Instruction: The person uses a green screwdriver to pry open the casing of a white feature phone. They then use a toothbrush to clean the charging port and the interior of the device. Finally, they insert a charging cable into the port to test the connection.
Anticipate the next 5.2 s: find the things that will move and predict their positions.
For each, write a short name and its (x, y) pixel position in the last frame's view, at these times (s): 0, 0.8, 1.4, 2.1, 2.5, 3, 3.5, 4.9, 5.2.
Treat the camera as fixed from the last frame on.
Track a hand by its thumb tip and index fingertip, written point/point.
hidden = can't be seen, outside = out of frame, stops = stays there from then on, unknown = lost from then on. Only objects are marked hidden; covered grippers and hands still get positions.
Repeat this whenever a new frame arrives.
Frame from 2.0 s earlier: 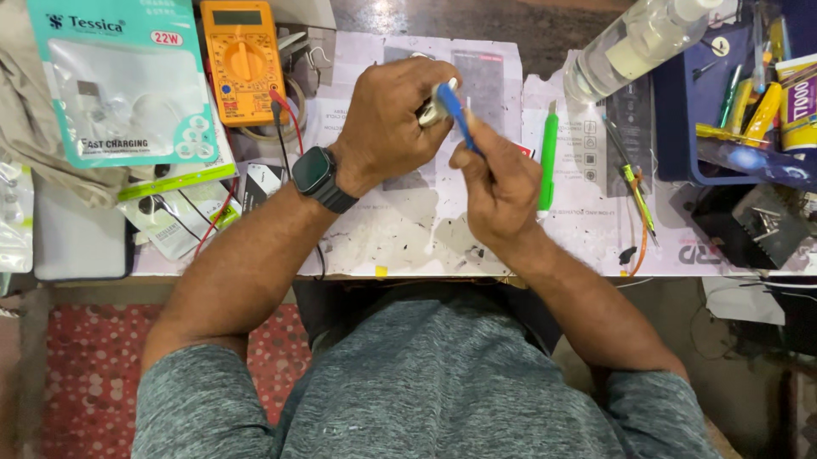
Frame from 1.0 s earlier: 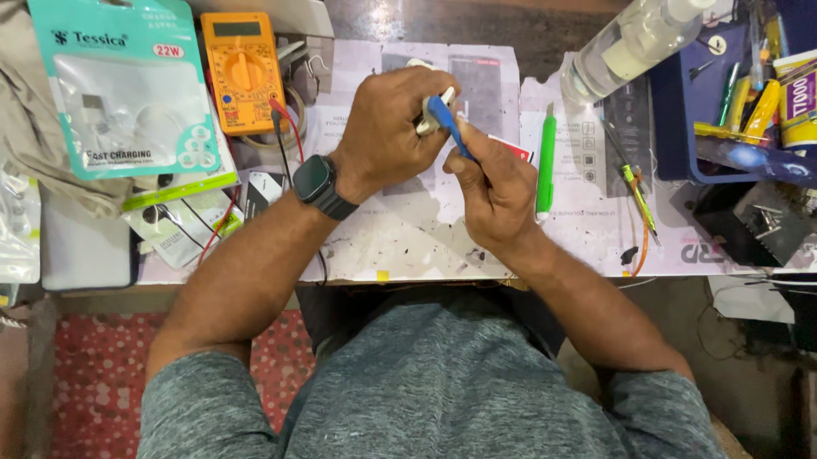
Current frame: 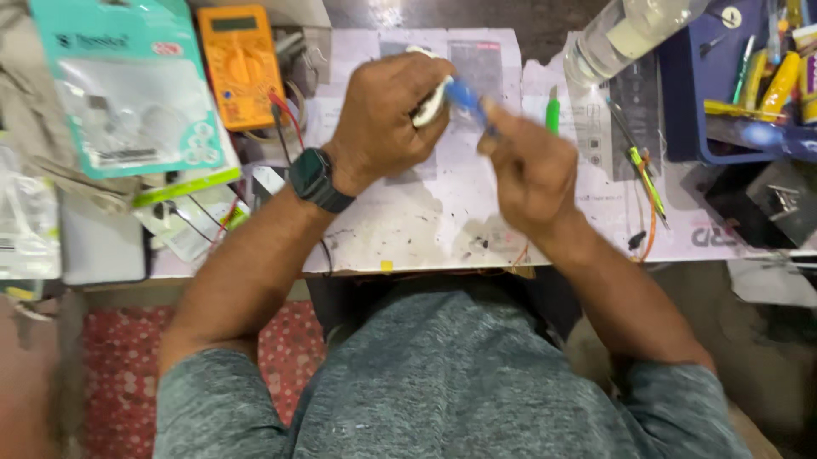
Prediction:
white feature phone: (430, 103) (440, 105) (446, 116) (444, 118) (444, 113) (439, 111) (455, 138) (495, 186) (494, 230)
blue toothbrush: (486, 122) (481, 130) (469, 139) (472, 136) (501, 131) (483, 138) (560, 124) (564, 160) (564, 160)
left hand: (455, 94)/(452, 74) (458, 106)/(466, 83) (463, 109)/(470, 86) (459, 115)/(470, 97) (455, 111)/(466, 90) (449, 116)/(462, 95) (475, 136)/(485, 118) (512, 219)/(539, 171) (491, 267)/(506, 239)
right hand: (494, 140)/(484, 104) (501, 156)/(502, 118) (474, 154)/(482, 119) (479, 158)/(485, 124) (493, 150)/(499, 116) (497, 164)/(493, 128) (546, 141)/(558, 111) (531, 202)/(517, 180) (518, 247)/(531, 215)

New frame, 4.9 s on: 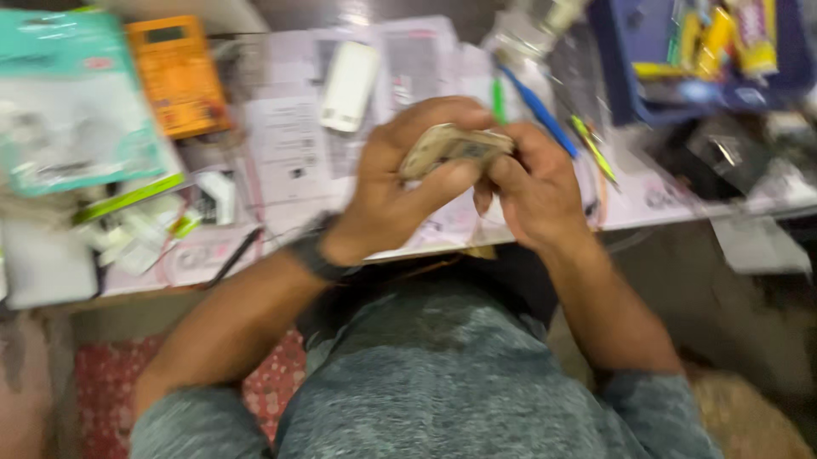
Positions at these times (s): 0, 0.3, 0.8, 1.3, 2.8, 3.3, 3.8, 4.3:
white feature phone: (453, 149) (462, 196) (418, 180) (446, 153) (481, 193) (406, 133) (398, 133) (370, 99)
white charging cable: (647, 212) (647, 212) (652, 265) (639, 221) (589, 144) (466, 125) (433, 141) (441, 119)
left hand: (462, 176)/(485, 123) (464, 233)/(480, 205) (431, 216)/(433, 196) (469, 190)/(470, 173) (501, 221)/(505, 188) (416, 148)/(419, 107) (413, 133)/(408, 110) (379, 102)/(398, 90)
right hand: (497, 163)/(482, 143) (488, 209)/(497, 175) (676, 256)/(686, 260) (557, 188)/(562, 182) (583, 151)/(561, 134) (472, 136)/(470, 118) (444, 150)/(442, 134) (449, 133)/(450, 119)

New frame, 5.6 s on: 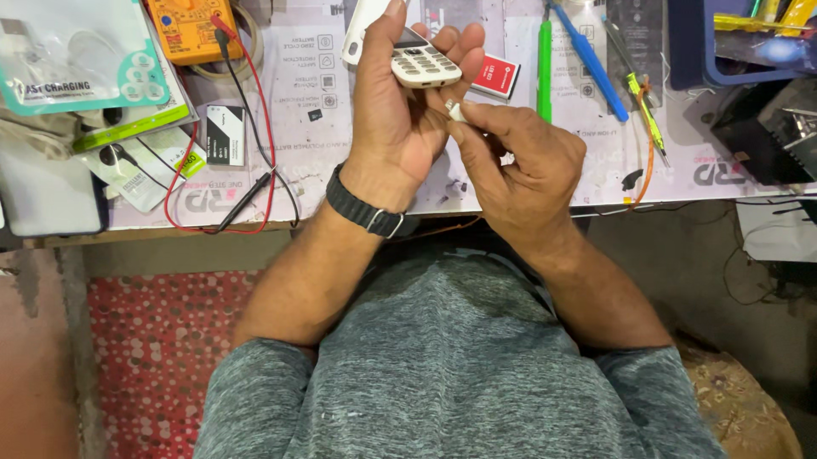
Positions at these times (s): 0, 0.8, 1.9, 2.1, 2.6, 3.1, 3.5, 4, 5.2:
white feature phone: (419, 59) (427, 52) (406, 43) stops
left hand: (391, 9)/(427, 34) (412, 11)/(433, 9) (390, 7)/outside (392, 6)/outside (392, 8)/(397, 2) (399, 10)/(407, 1) (405, 8)/(420, 12) (398, 7)/outside outside/(408, 4)

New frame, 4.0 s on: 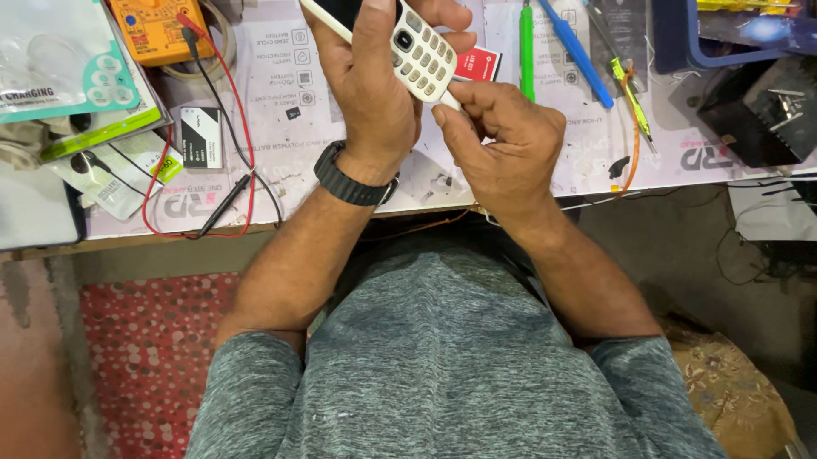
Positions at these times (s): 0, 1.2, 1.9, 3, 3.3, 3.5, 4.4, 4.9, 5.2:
white feature phone: (393, 32) (389, 36) (386, 45) (393, 44) (389, 44) (391, 42) (402, 47) (398, 49) (371, 39)
white charging cable: (449, 101) (447, 103) (442, 109) (450, 115) (448, 116) (449, 111) (454, 120) (450, 119) (456, 123)
left hand: outside outside (347, 1)/(384, 3) outside outside/(404, 11) outside/(397, 3) outside/(402, 4) (363, 4)/(403, 7) outside
right hand: (440, 106)/(451, 85) (441, 110)/(452, 101) (439, 117)/(447, 108) (440, 114)/(452, 107) (442, 119)/(451, 105) (445, 119)/(455, 110) (442, 124)/(457, 109) (443, 120)/(456, 115) (450, 123)/(461, 123)

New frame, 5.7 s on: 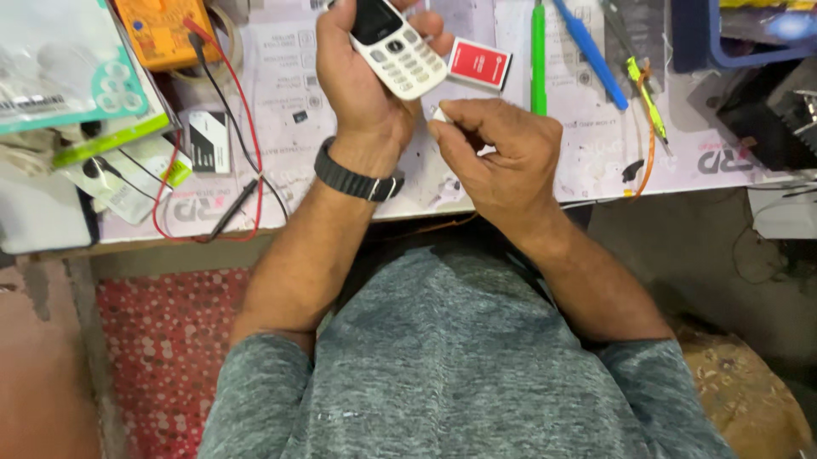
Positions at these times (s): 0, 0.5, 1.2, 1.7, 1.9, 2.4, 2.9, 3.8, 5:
white feature phone: (389, 41) (396, 50) (385, 50) (388, 51) (388, 51) (388, 55) (365, 43) (407, 64) (356, 98)
green utility knife: (539, 60) (539, 60) (539, 60) (539, 60) (539, 60) (539, 60) (539, 60) (486, 22) (456, 185)
white charging cable: (440, 115) (433, 114) (441, 112) (449, 118) (445, 117) (446, 120) (565, 138) hidden (542, 175)
left hand: (336, 1)/outside (346, 6)/(403, 8) (352, 13)/(390, 19) (353, 11)/(390, 13) (352, 11)/(386, 10) (352, 16)/(381, 11) (314, 15)/(347, 24) (392, 64)/(371, 48) (388, 84)/(349, 59)
right hand: (436, 122)/(445, 110) (434, 120)/(443, 111) (436, 117)/(446, 113) (440, 127)/(456, 105) (443, 122)/(453, 111) (443, 123)/(456, 114) (557, 140)/(574, 124) (458, 44)/outside (434, 166)/(439, 143)

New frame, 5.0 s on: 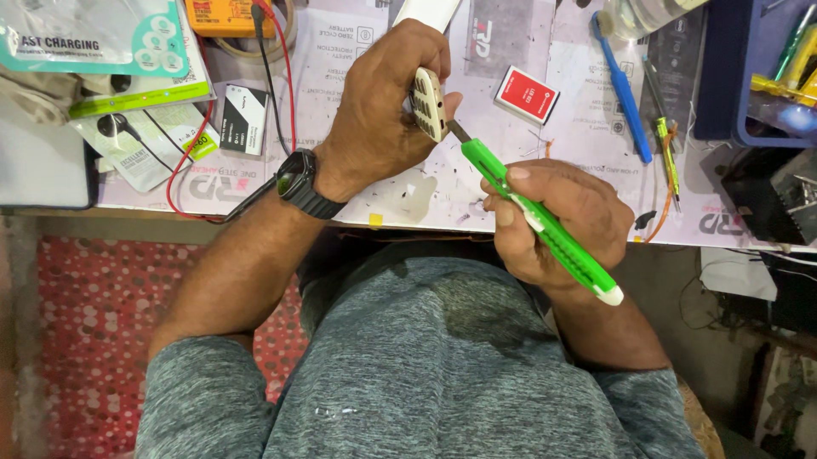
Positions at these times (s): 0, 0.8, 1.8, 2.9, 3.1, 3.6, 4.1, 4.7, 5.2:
white feature phone: (428, 105) (433, 112) (425, 108) (428, 108) (427, 107) (441, 78) outside (461, 15) (462, 15)
green utility knife: (536, 217) (528, 232) (531, 225) (529, 220) (531, 220) (557, 199) (581, 76) (602, 96) (601, 98)
left hand: (458, 97)/(437, 66) (461, 100)/(438, 72) (469, 111)/(429, 71) (471, 109)/(432, 75) (472, 109)/(433, 74) (483, 78)/(446, 40) (499, 16)/outside (510, 60)/outside (516, 58)/outside
right hand: (507, 191)/(526, 173) (478, 176)/(478, 147) (474, 164)/(485, 148) (476, 162)/(490, 143) (475, 164)/(489, 145) (492, 137)/(507, 111) (512, 36)/(533, 3) (520, 55)/(549, 29) (519, 56)/(548, 31)

